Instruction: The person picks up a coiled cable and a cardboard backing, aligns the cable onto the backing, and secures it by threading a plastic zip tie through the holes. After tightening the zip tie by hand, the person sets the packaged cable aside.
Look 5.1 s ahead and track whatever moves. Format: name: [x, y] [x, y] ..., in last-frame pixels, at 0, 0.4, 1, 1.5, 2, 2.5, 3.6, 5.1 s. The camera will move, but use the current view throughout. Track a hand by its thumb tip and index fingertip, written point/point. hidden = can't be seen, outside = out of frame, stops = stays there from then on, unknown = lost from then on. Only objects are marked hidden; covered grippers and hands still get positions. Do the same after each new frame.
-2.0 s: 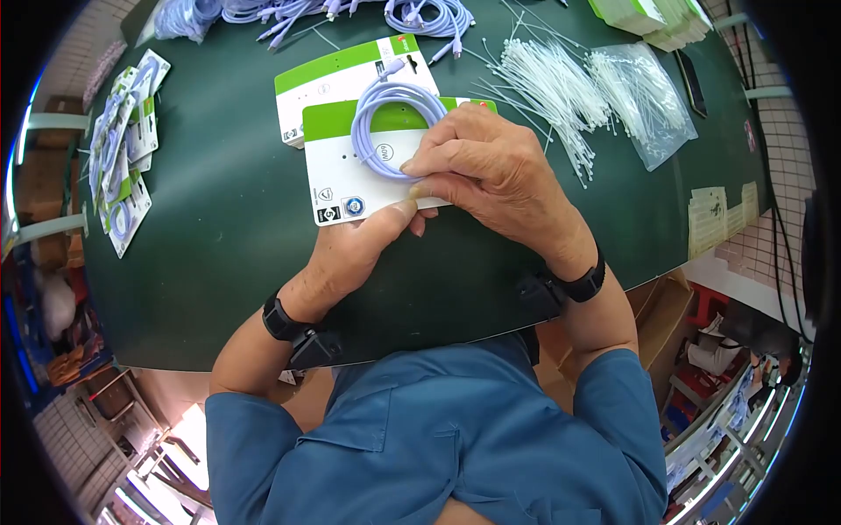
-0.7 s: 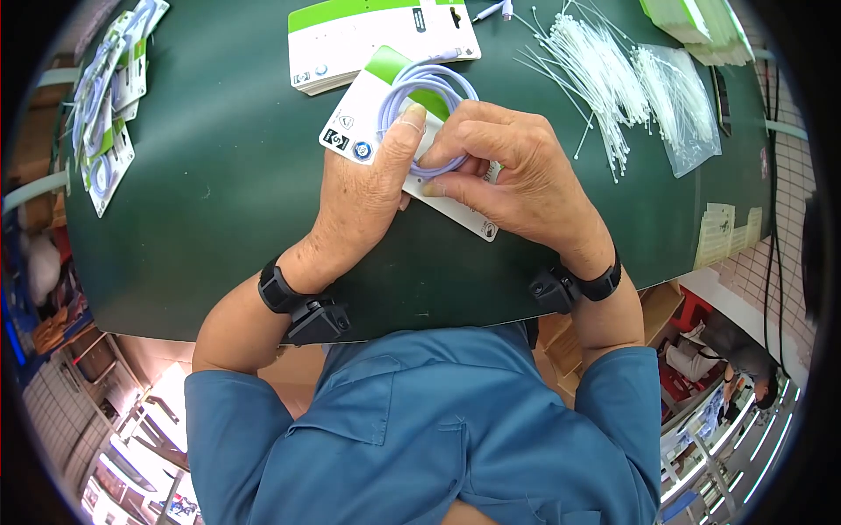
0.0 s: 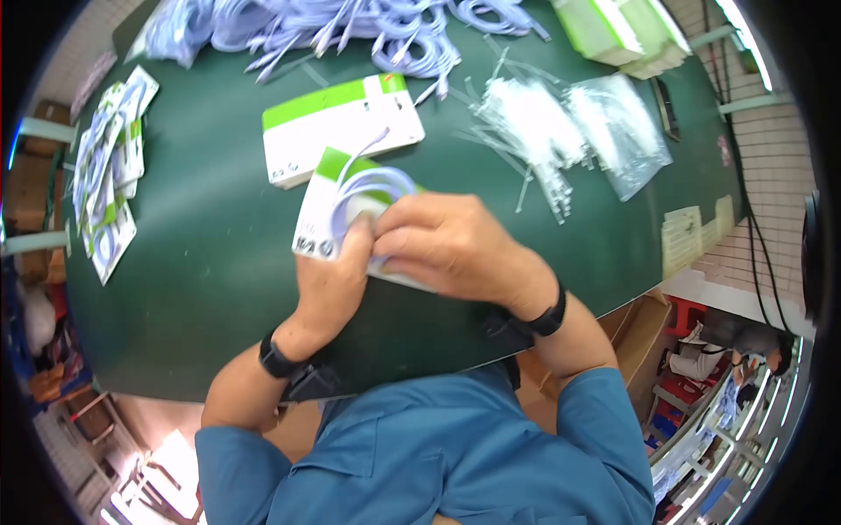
green and white cardboard backing: [372, 223] [369, 209] [362, 207] [365, 225] [436, 313] [443, 344] hidden [394, 132]
coiled lavender cable: [376, 215] [353, 201] [342, 198] [352, 229] [473, 346] [515, 394] hidden [371, 133]
white plastic zip tie: hidden hidden hidden [519, 135] [469, 154] [479, 236] [460, 268] [395, 225]
left hand: [359, 223]/[356, 193] [347, 202]/[343, 161] [334, 199]/[326, 181] [338, 225]/[333, 197] [410, 320]/[432, 294] [419, 341]/[447, 325] unknown
right hand: [392, 258]/[383, 246] [484, 162]/[493, 152] [501, 153]/[509, 147] [514, 123]/[512, 114] [473, 157]/[466, 150] [459, 260]/[451, 237] [437, 299]/[436, 281] [417, 225]/[402, 225]

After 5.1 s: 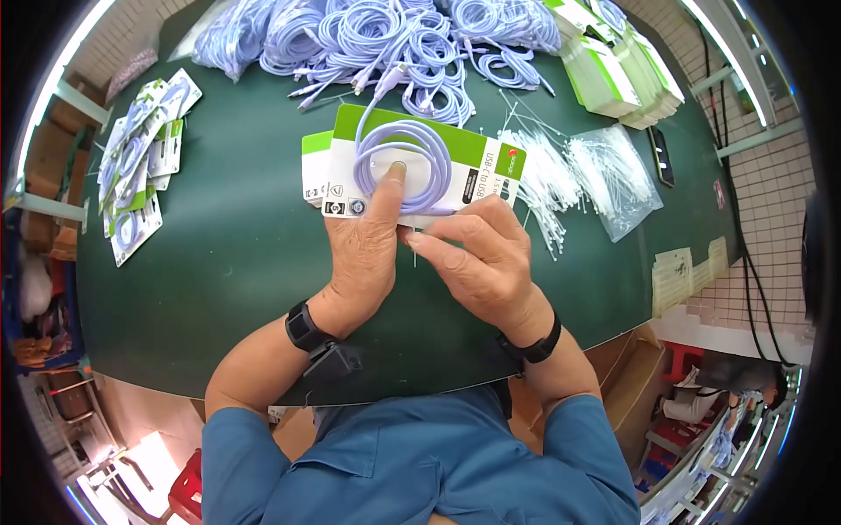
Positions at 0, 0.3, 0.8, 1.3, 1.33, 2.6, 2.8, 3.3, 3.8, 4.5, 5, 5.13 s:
green and white cardboard backing: [420, 168] [432, 171] [428, 175] [423, 176] [423, 174] [433, 169] [435, 169] [454, 193] [452, 185] [445, 173] stops
coiled lavender cable: [402, 167] [424, 173] [428, 181] [429, 176] [429, 176] [430, 171] [431, 170] [451, 191] [454, 191] stops
white plastic zip tie: [415, 243] [429, 240] [433, 249] [430, 244] [429, 243] [430, 266] [432, 271] [468, 211] [461, 206] [448, 244] stops
left hand: [395, 169]/[385, 154] [415, 178]/[404, 166] [416, 185]/[412, 175] [417, 191]/[414, 177] [416, 190]/[414, 177] [413, 177]/[410, 153] [416, 176]/[413, 152] [431, 198]/[424, 171] [441, 202]/[443, 188] [431, 192]/[430, 172] [432, 197]/[432, 177] [436, 203]/[437, 183]
right hand: [432, 246]/[422, 242] [435, 239]/[428, 228] [427, 231]/[425, 224] [429, 225]/[428, 219] [429, 224]/[429, 218] [420, 260]/[429, 255] [418, 266]/[428, 261] [447, 228]/[470, 213] [461, 210]/[461, 196] [460, 248]/[456, 231] [455, 236]/[453, 229] [455, 229]/[454, 221]

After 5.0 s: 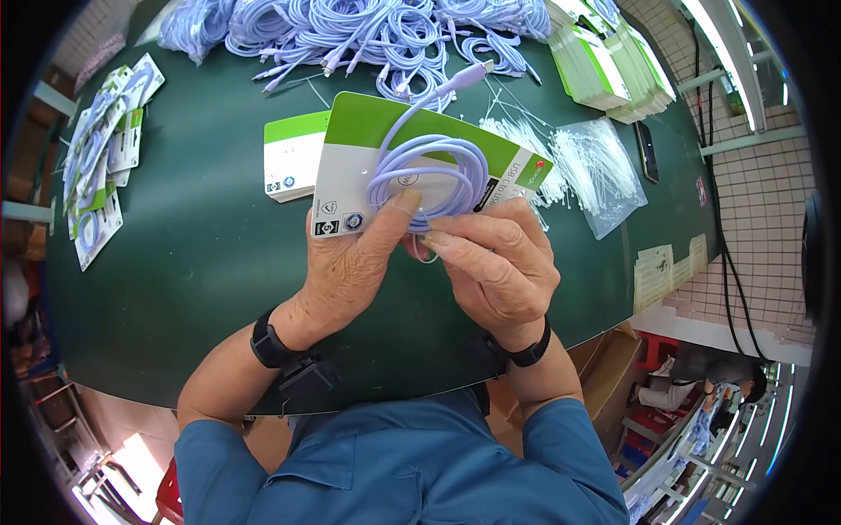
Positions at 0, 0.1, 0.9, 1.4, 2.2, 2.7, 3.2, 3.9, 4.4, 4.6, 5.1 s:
green and white cardboard backing: [424, 171] [427, 174] [434, 190] [459, 203] [464, 225] [461, 230] [442, 230] [387, 226] [391, 249] [395, 243] [400, 229]
coiled lavender cable: [428, 180] [434, 182] [432, 188] [446, 207] [455, 228] [452, 229] [433, 233] [377, 226] [385, 259] [394, 257] [398, 238]
white plastic zip tie: [424, 253] [426, 251] [423, 245] [421, 254] [428, 259] hidden hidden [403, 185] [401, 218] [400, 220] [394, 204]
left hand: [409, 197]/[409, 172] [413, 203]/[414, 179] [416, 210]/[423, 192] [431, 211]/[436, 178] [439, 233]/[438, 197] [441, 241]/[437, 195] [431, 242]/[428, 208] [371, 250]/[343, 189] [370, 255]/[364, 180] [376, 255]/[389, 192] [370, 241]/[395, 191]
right hand: [434, 240]/[434, 236] [434, 232]/[435, 227] [433, 239]/[428, 227] [539, 176]/[532, 163] [479, 250]/[464, 217] [431, 242]/[442, 203] [453, 188]/[455, 189] [432, 222]/[427, 197] [419, 247]/[420, 224] [416, 245]/[422, 217] [426, 228]/[433, 217]

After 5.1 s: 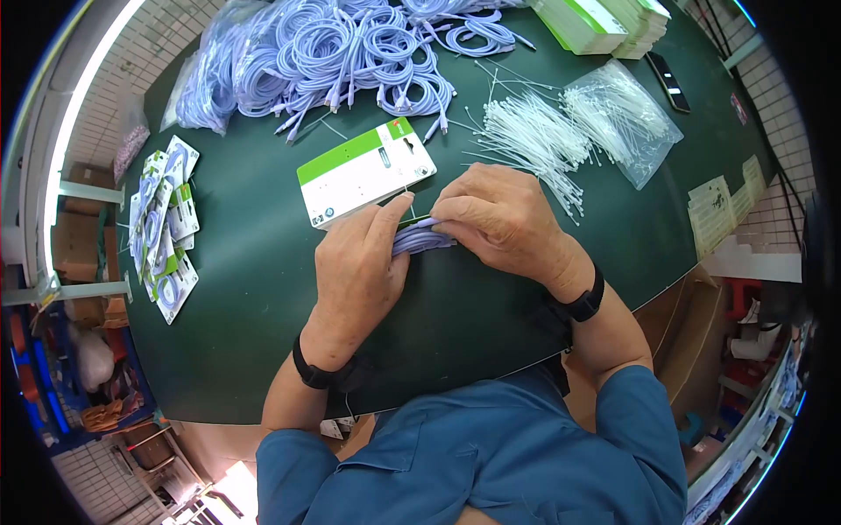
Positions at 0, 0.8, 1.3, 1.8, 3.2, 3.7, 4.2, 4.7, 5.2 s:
green and white cardboard backing: [420, 231] [407, 223] [409, 227] [406, 222] [418, 224] [440, 244] [439, 245] [451, 252] [463, 262]
coiled lavender cable: [420, 239] [415, 236] [414, 237] [413, 235] [410, 239] [430, 255] [430, 256] [443, 263] [458, 273]
white plastic zip tie: [413, 210] [398, 202] [401, 206] [399, 202] [394, 208] [414, 224] [417, 221] [432, 226] [443, 237]
left hand: [402, 247]/[407, 200] [395, 241]/[394, 226] [392, 252]/[392, 234] [391, 243]/[390, 228] [387, 236]/[384, 233] [404, 256]/[404, 251] [407, 257]/[408, 251] [417, 263]/[420, 258] [425, 272]/[428, 270]
right hand: [443, 225]/[441, 214] [441, 222]/[433, 213] [439, 225]/[433, 217] [438, 227]/[435, 214] [493, 152]/[501, 139] [503, 170]/[510, 166] [507, 165]/[517, 164] [502, 160]/[511, 158] [490, 148]/[483, 143]

